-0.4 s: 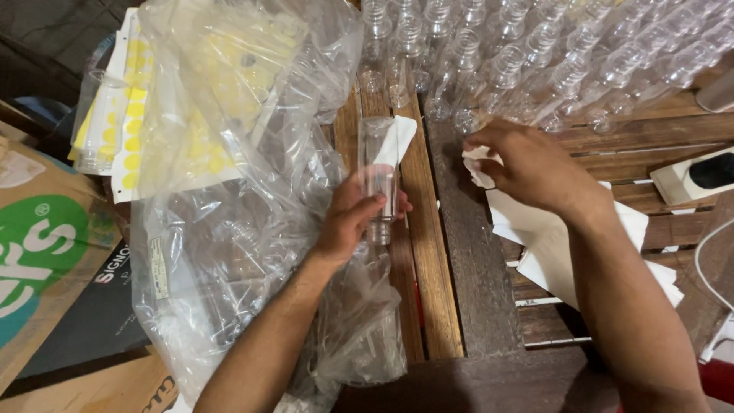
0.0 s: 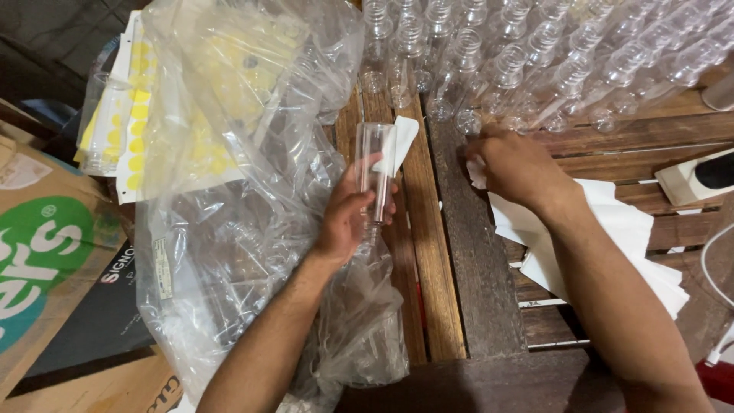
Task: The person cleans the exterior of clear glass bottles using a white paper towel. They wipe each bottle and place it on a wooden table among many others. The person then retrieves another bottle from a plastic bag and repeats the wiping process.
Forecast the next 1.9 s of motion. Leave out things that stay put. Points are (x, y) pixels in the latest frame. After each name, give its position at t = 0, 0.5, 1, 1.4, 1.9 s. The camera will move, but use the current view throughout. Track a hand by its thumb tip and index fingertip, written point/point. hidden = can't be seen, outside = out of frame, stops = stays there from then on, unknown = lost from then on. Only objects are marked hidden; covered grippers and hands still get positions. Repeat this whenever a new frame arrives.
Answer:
clear bottle: (374, 180) (375, 181) (380, 191) (391, 195) (369, 186)
crumpled white paper towel: (476, 171) (470, 163) (375, 192) (365, 209) (355, 220)
left hand: (371, 193)/(377, 155) (350, 171)/(378, 159) (373, 177)/(387, 180) (377, 178)/(402, 176) (342, 165)/(376, 155)
right hand: (485, 175)/(469, 160) (486, 167)/(473, 149) (391, 213)/(380, 205) (386, 247)/(365, 214) (370, 300)/(342, 229)

